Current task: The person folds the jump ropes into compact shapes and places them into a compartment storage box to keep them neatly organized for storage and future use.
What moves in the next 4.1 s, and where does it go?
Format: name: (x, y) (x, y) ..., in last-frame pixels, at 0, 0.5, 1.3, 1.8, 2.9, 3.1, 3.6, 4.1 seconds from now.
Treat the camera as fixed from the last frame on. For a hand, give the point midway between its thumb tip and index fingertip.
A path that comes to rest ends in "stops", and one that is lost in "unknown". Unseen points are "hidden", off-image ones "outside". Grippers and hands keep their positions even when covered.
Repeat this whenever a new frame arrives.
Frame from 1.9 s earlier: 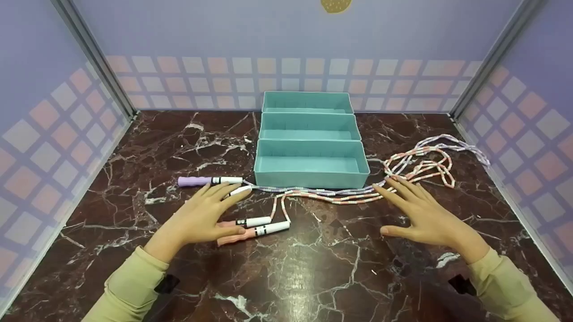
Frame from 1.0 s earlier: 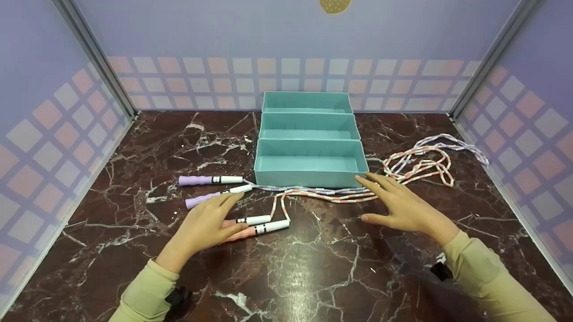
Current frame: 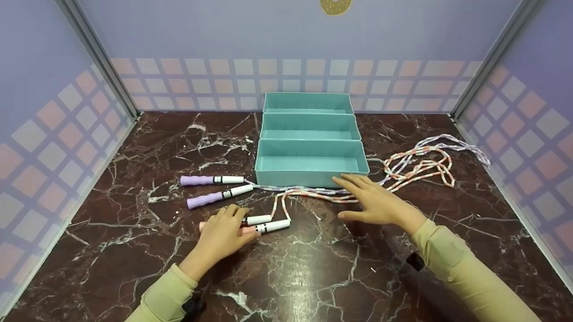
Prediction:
left hand: (250, 217) (251, 221) (252, 223) (250, 224) (244, 229) (245, 228) (253, 234) (261, 237)
right hand: (332, 193) (322, 194) (315, 192) (317, 196) (335, 179) (338, 172) (342, 160) (350, 151)

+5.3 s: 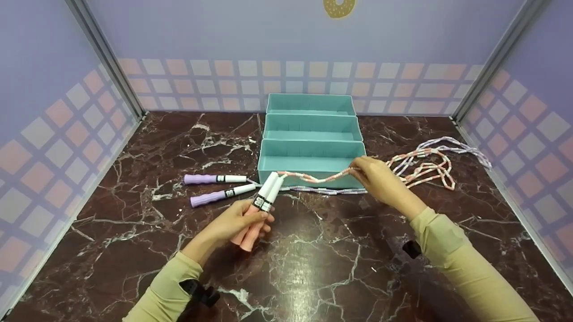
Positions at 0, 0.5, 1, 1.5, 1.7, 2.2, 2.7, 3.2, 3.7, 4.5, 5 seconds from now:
orange and white beaded jump rope: (262, 204) (269, 197) (279, 198) (289, 200) (291, 202) (293, 208) (296, 211) (301, 221) (304, 229) (303, 226) (294, 204)
left hand: (266, 210) (271, 203) (280, 203) (290, 208) (293, 210) (302, 212) (301, 212) (301, 226) (300, 235) (299, 234) (292, 214)
right hand: (345, 169) (333, 185) (319, 195) (305, 200) (300, 201) (289, 200) (287, 198) (290, 203) (294, 207) (299, 201) (307, 197)

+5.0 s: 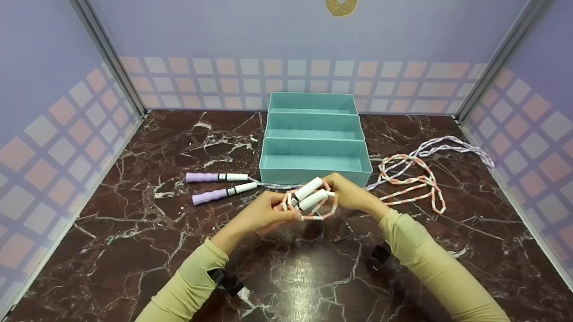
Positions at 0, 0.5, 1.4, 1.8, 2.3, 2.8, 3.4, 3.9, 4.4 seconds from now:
orange and white beaded jump rope: (295, 202) (280, 176) (270, 163) (267, 162) (272, 169) (283, 185) (302, 216) (310, 232) (313, 229)
left hand: (293, 212) (282, 187) (272, 166) (269, 163) (272, 167) (282, 184) (299, 216) (305, 235) (307, 235)
right hand: (308, 195) (304, 196) (301, 199) (303, 207) (305, 212) (309, 214) (313, 205) (315, 200) (317, 197)

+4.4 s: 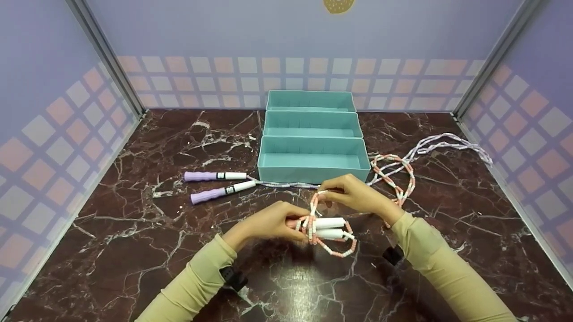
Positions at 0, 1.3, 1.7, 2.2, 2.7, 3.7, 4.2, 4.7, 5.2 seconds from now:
orange and white beaded jump rope: (311, 227) (295, 176) (288, 169) (284, 167) (293, 177) (319, 230) (319, 217) (317, 208) (311, 190)
left hand: (305, 233) (296, 175) (287, 165) (282, 162) (289, 172) (312, 230) (314, 211) (314, 196) (309, 187)
right hand: (315, 196) (319, 190) (316, 200) (318, 211) (318, 207) (314, 200) (317, 192) (320, 196) (322, 199)

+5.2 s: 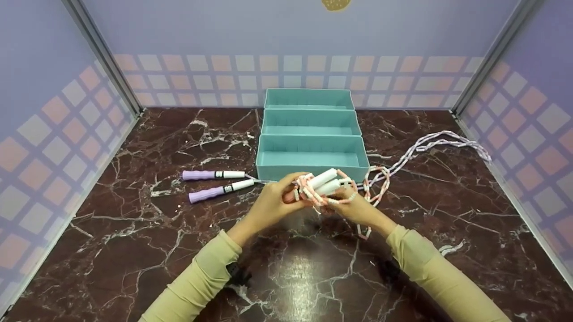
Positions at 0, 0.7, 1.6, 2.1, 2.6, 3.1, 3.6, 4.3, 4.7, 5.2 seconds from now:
orange and white beaded jump rope: (310, 189) (298, 173) (303, 176) (315, 195) (325, 219) (326, 220) (324, 213) (323, 206) (317, 190) (308, 177)
left hand: (307, 185) (293, 169) (293, 175) (306, 190) (317, 211) (320, 215) (319, 207) (321, 198) (312, 183) (300, 175)
right hand: (320, 198) (318, 203) (332, 197) (331, 194) (324, 198) (323, 196) (320, 187) (324, 191) unknown

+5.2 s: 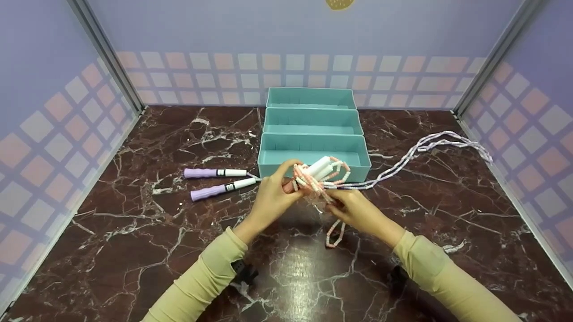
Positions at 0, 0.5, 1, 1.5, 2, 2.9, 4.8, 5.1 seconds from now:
orange and white beaded jump rope: (310, 176) (303, 166) (297, 160) (299, 163) (307, 178) (324, 218) (318, 189) (310, 177)
left hand: (302, 174) (298, 163) (292, 157) (292, 159) (300, 174) (317, 210) (314, 183) (304, 173)
right hand: (323, 200) (323, 200) (324, 210) (329, 202) (335, 189) (326, 181) (320, 191) (316, 192)

